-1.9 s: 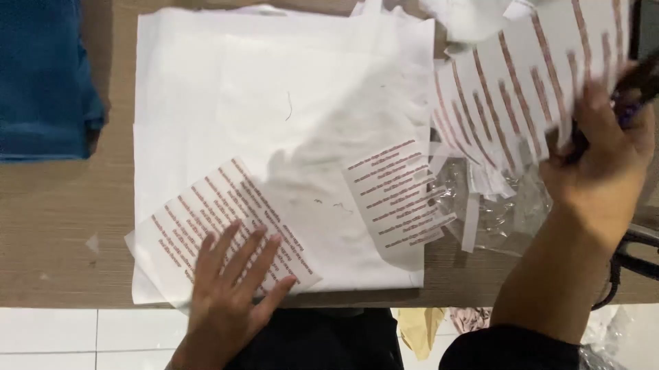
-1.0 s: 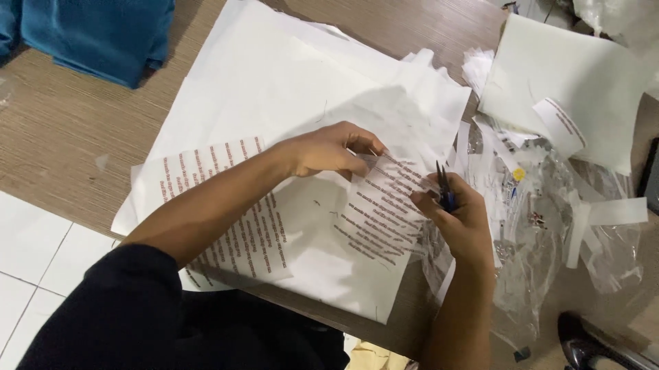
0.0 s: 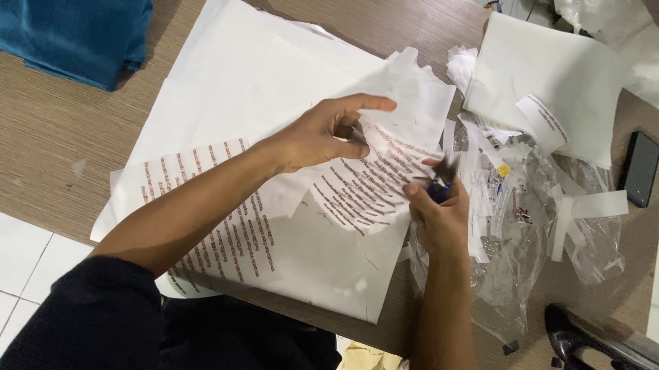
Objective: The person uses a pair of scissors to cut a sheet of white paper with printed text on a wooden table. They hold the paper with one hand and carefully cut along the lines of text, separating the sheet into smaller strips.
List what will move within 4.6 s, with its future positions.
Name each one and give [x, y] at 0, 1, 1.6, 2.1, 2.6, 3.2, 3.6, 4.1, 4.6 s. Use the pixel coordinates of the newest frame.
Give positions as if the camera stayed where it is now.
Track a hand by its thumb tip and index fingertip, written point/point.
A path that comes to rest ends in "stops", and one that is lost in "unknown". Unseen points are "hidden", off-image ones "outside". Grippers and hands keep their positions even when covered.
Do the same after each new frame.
black thread snips: [444, 180] [489, 182] [368, 221] [271, 276] [330, 288] [306, 274] [302, 244] [300, 245] [298, 239]
large translucent sheet with red text: [201, 218] [201, 218] [194, 214] [221, 204] [239, 178] [271, 179] [278, 165] stops
small fringed sheet with red text: [376, 177] [390, 90] [355, 99] stops
small fringed sheet with red text: [369, 187] [390, 96] hidden hidden hidden hidden hidden hidden hidden
left hand: [362, 154]/[392, 106] [366, 48]/outside [160, 202]/[140, 165] [219, 146]/[218, 135] [235, 212]/[246, 174] [259, 201]/[280, 182] [267, 207]/[290, 176] [267, 202]/[281, 178] [268, 207]/[282, 181]
right hand: [406, 184]/[422, 166] [466, 169]/[468, 174] [366, 226]/[356, 202] [244, 280]/[254, 287] [318, 294]/[306, 288] [313, 260]/[286, 277] [309, 237]/[290, 265] [307, 239]/[291, 270] [301, 238]/[295, 270]

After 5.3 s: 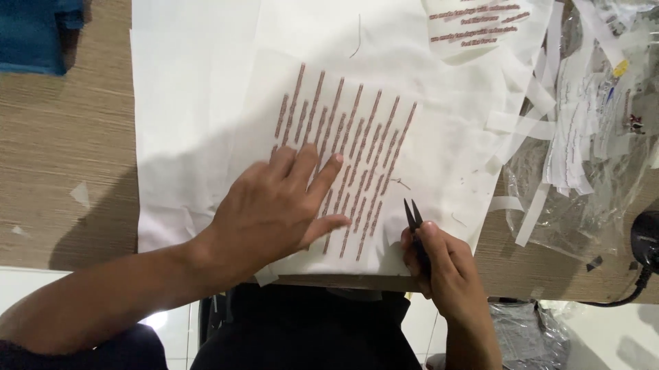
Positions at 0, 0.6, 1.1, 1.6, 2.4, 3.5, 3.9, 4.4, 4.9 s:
black thread snips: [417, 232] [436, 223] [414, 200] [430, 201] [425, 204] [405, 198] [390, 195] stops
large translucent sheet with red text: [329, 159] [325, 170] [337, 186] [341, 188] [342, 193] [315, 179] [304, 179] [301, 178] [288, 166]
left hand: [346, 221]/[332, 153] [359, 152]/[366, 72] [363, 155]/[366, 125] [365, 147]/[366, 104] [364, 142]/[365, 74] [370, 121]/[374, 133] [353, 238]/[358, 153] [363, 262]/[347, 216] [349, 240]/[336, 259]
right hand: [428, 221]/[399, 247] [449, 218]/[410, 221] [414, 212]/[408, 207] [444, 204]/[446, 240] [431, 209]/[407, 231] [415, 206]/[418, 240] [395, 198]/[402, 236] [399, 192]/[406, 233] [397, 195]/[392, 233]

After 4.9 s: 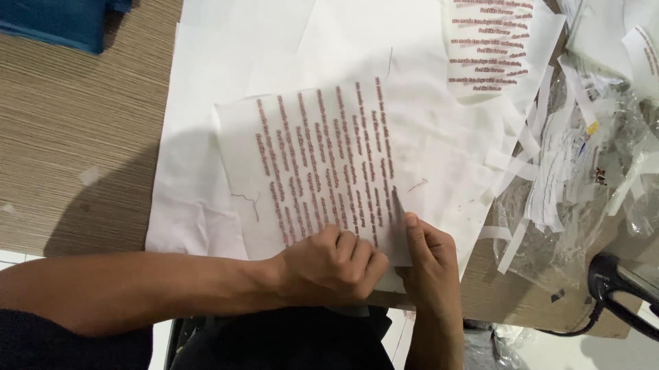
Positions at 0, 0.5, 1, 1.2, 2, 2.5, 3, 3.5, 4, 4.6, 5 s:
black thread snips: [399, 213] [407, 216] [415, 218] [415, 217] [419, 219] [421, 220] [414, 220] [411, 221] [411, 220] [413, 216] [416, 216]
large translucent sheet with red text: [314, 177] [331, 181] [331, 182] [330, 183] [333, 184] [335, 187] [341, 189] [339, 192] [340, 194] [342, 200] [344, 203]
left hand: [366, 253]/[350, 271] [371, 264]/[354, 272] [385, 259]/[375, 259] [390, 272]/[379, 258] [386, 276]/[382, 269] [385, 276]/[378, 269] [388, 285]/[379, 274] [388, 294]/[382, 281] [390, 291]/[386, 280] [394, 308]/[381, 290] [395, 308]/[391, 289]
right hand: [411, 216]/[402, 251] [420, 217]/[412, 256] [412, 237]/[407, 227] [421, 216]/[407, 248] [426, 219]/[417, 255] [429, 220]/[421, 255] [422, 222]/[394, 237] [421, 226]/[393, 243] [417, 228]/[392, 226] [423, 223]/[400, 239] [424, 221]/[401, 241]

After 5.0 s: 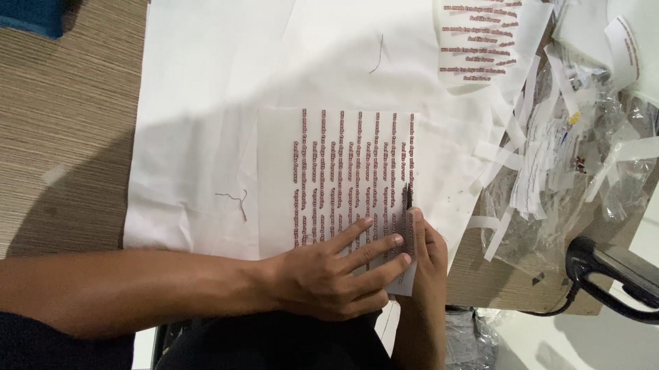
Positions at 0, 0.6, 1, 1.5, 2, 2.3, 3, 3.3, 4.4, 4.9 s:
black thread snips: [409, 208] [431, 235] [384, 213] [376, 212] [375, 214] [375, 213] [402, 220] [350, 200] [329, 221] [324, 224]
large translucent sheet with red text: [337, 197] [315, 181] [300, 178] [299, 172] [298, 171] [298, 173] [269, 161] [268, 151] [289, 151] [289, 151]
left hand: [391, 303]/[386, 283] [325, 293]/[325, 278] [278, 268]/[279, 266] [275, 269]/[277, 266] [279, 273]/[276, 265] [278, 272]/[277, 265] [188, 225]/[195, 210] [246, 229]/[263, 216] [268, 241]/[265, 233] [264, 242]/[262, 237]
right hand: [418, 212]/[394, 234] [427, 249]/[421, 235] [384, 222]/[398, 206] [377, 217]/[389, 207] [377, 222]/[389, 210] [377, 220]/[388, 209] [392, 234]/[407, 203] [349, 210]/[350, 183] [331, 226]/[339, 215] [331, 226]/[336, 217]

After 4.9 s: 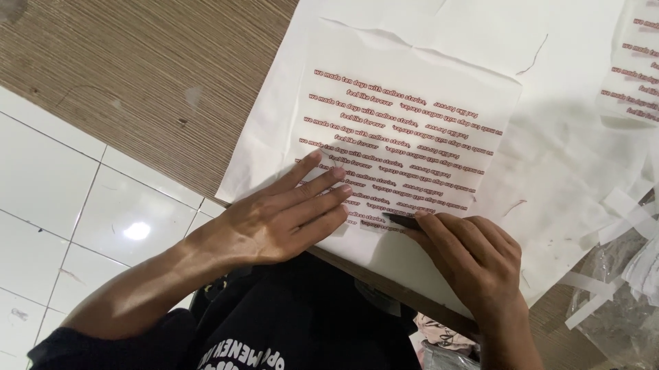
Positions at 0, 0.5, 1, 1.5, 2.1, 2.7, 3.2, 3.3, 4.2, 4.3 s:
black thread snips: [406, 221] [399, 219] [390, 219] [390, 220] [384, 221] [457, 263] [424, 281] stops
large translucent sheet with red text: [399, 136] [400, 136] [403, 137] [404, 137] [404, 141] [406, 172] [414, 173] [417, 174] [412, 180] [413, 181]
left hand: [342, 217]/[344, 212] [340, 217]/[344, 213] [338, 215]/[340, 215] [334, 218]/[347, 213] [337, 223]/[343, 217] [377, 254]/[386, 250] [382, 261]/[387, 257] [378, 257]/[383, 254] [384, 267]/[391, 262] [382, 269]/[391, 263]
right hand: [411, 226]/[422, 219] [403, 224]/[415, 215] [397, 221]/[404, 213] [396, 224]/[405, 219] [386, 225]/[398, 219] [462, 276]/[455, 263] [432, 280]/[406, 280] [422, 299]/[441, 278] [431, 282]/[403, 293] [431, 282]/[412, 306]

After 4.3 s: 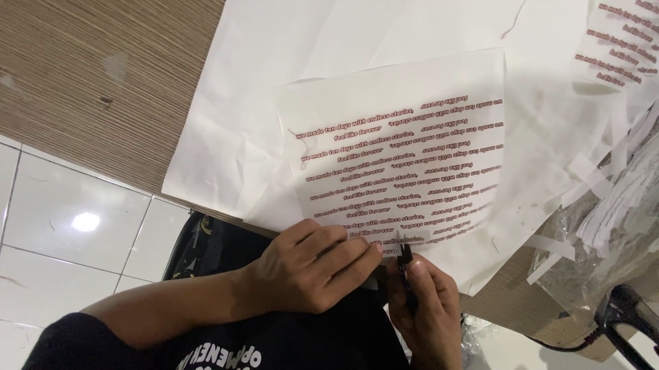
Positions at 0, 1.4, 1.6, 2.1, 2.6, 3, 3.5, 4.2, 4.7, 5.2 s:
black thread snips: [406, 259] [434, 272] [447, 265] [463, 261] [481, 266] [474, 256] [472, 249] [474, 247] [476, 242] [481, 235]
large translucent sheet with red text: [396, 159] [443, 184] [463, 195] [471, 209] [483, 221] [458, 208] [448, 202] [446, 202] [444, 204] [442, 206]
left hand: [368, 257]/[377, 250] [424, 258]/[422, 255] [436, 265]/[432, 260] [468, 266]/[459, 244] [425, 209]/[444, 163] [448, 282]/[499, 204] [439, 285]/[497, 203] [432, 292]/[487, 201] [427, 291]/[486, 202] [420, 293]/[484, 207]
right hand: [413, 260]/[395, 285] [442, 276]/[414, 282] [452, 271]/[432, 293] [456, 272]/[437, 294] [466, 273]/[453, 283] [474, 266]/[451, 250] [470, 258]/[451, 246] [476, 253]/[453, 243] [483, 247]/[452, 246] [482, 244]/[457, 244]

